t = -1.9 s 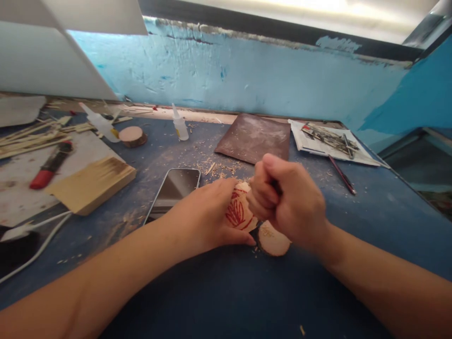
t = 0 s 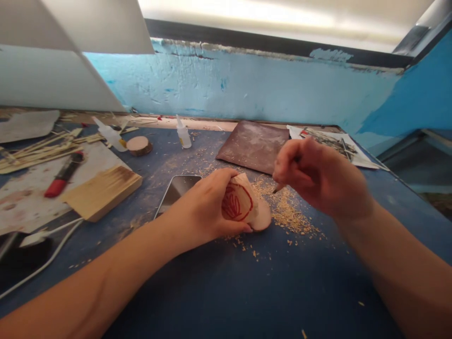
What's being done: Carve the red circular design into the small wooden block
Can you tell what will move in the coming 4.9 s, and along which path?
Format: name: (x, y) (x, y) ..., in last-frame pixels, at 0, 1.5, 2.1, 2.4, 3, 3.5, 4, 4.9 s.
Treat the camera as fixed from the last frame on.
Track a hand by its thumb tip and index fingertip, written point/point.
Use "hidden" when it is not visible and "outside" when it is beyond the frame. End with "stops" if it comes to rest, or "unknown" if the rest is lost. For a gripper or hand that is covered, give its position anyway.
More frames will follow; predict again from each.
thin carving tool: (290, 177) (278, 193) (278, 193) (270, 201) (271, 196) (284, 187) (267, 199) (280, 187)
left hand: (249, 227)/(241, 179) (247, 231)/(238, 185) (247, 231)/(240, 186) (248, 230)/(238, 184) (248, 231)/(237, 186) (250, 224)/(230, 188) (242, 226)/(226, 193) (243, 221)/(223, 193)
right hand: (299, 135)/(283, 175) (298, 152)/(296, 184) (304, 146)/(309, 174) (289, 150)/(295, 180) (297, 144)/(302, 172) (294, 143)/(288, 167) (260, 209)/(260, 212) (327, 79)/(338, 167)

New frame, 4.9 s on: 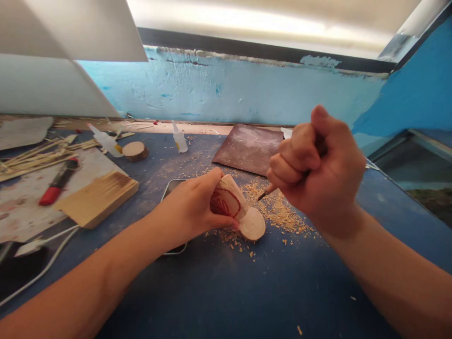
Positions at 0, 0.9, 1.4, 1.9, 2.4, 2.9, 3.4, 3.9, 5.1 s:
small wooden block with red design: (228, 200) (222, 198) (223, 198) (224, 199) (223, 200) (225, 199) (223, 201) (235, 203) (233, 211)
thin carving tool: (270, 189) (250, 190) (259, 181) (251, 186) (251, 192) (251, 195) (253, 191) (278, 173) (263, 200)
left hand: (239, 223)/(218, 196) (236, 221)/(232, 205) (236, 222)/(233, 207) (237, 221)/(232, 205) (236, 223)/(232, 206) (237, 223)/(233, 206) (238, 223)/(233, 208) (256, 221)/(252, 202) (246, 237)/(246, 199)
right hand: (307, 90)/(320, 169) (282, 73)/(283, 155) (268, 105)/(280, 159) (270, 82)/(277, 152) (275, 92)/(280, 155) (266, 110)/(278, 157) (266, 119)/(280, 161) (297, 88)/(290, 134) (278, 126)/(294, 188)

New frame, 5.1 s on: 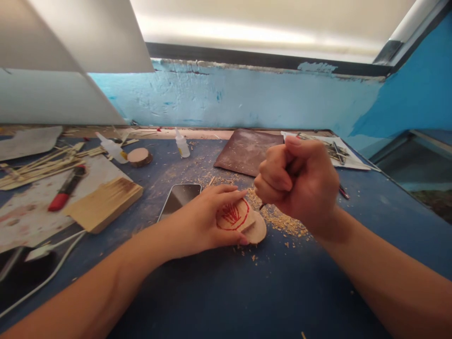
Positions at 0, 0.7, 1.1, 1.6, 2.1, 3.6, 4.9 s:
thin carving tool: (264, 203) (258, 205) (256, 204) (264, 195) (259, 199) (253, 224) (255, 209)
left hand: (249, 241)/(248, 203) (248, 245)/(246, 192) (249, 245)/(244, 188) (246, 246)/(246, 186) (248, 246)/(250, 189) unknown
right hand: (277, 133)/(294, 192) (263, 138)/(268, 176) (256, 136)/(261, 173) (266, 134)/(275, 166) (247, 137)/(246, 172) (230, 153)/(227, 178) (260, 133)/(279, 184)

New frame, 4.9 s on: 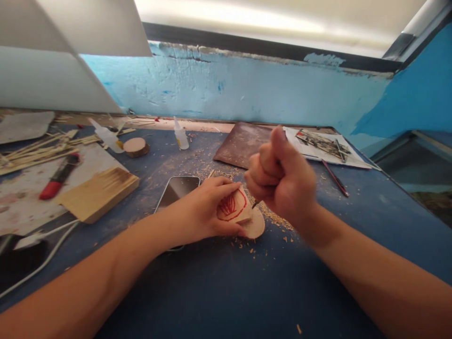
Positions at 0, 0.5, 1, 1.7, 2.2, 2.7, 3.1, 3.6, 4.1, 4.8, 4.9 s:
thin carving tool: (257, 202) (253, 207) (251, 212) (248, 211) (254, 206) (258, 176) (247, 210) (265, 174) (253, 211) (256, 201) (246, 207)
right hand: (266, 119)/(282, 177) (252, 134)/(276, 180) (232, 157)/(250, 201) (229, 160)/(252, 198) (249, 140)/(275, 179) (233, 161)/(250, 200) (246, 145)/(272, 185) (239, 157)/(254, 199) (242, 153)/(259, 194) (275, 117)/(289, 177) (260, 131)/(275, 184)

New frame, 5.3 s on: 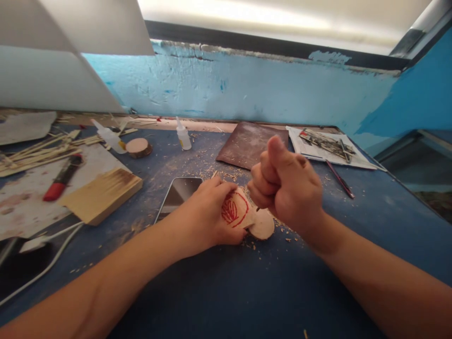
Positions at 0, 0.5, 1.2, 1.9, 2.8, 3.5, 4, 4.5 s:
thin carving tool: (258, 208) (258, 208) (273, 208) (258, 212) (258, 210) (255, 214) (256, 217) (259, 215)
right hand: (265, 129)/(285, 186) (258, 128)/(279, 182) (249, 143)/(276, 180) (263, 136)/(276, 189) (262, 130)/(278, 176) (237, 157)/(258, 198) (238, 158)/(260, 199) (268, 131)/(285, 191)

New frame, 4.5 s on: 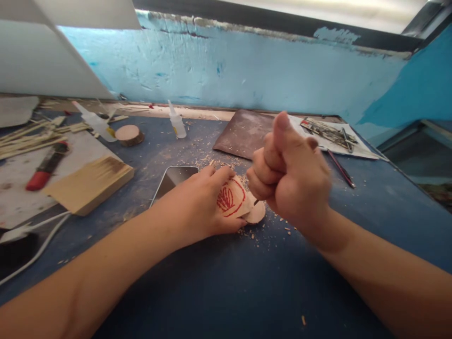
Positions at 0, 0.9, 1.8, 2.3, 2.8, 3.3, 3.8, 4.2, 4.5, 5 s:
thin carving tool: (257, 201) (273, 162) (255, 201) (254, 195) (268, 178) (283, 161) (261, 191) (286, 152) (264, 191) (258, 193)
left hand: (244, 220)/(234, 185) (246, 218)/(235, 186) (241, 238)/(234, 183) (253, 234)/(233, 185) (255, 236)/(231, 193) (258, 234)/(233, 193) (256, 235)/(229, 192) (256, 235)/(230, 195) (257, 236)/(230, 190) (252, 235)/(232, 188)
right hand: (268, 101)/(286, 176) (238, 141)/(261, 188) (260, 120)/(281, 173) (259, 125)/(281, 173) (251, 133)/(269, 180) (252, 135)/(266, 182) (270, 116)/(288, 171) (251, 133)/(269, 179) (272, 116)/(287, 174) (268, 114)/(281, 165)

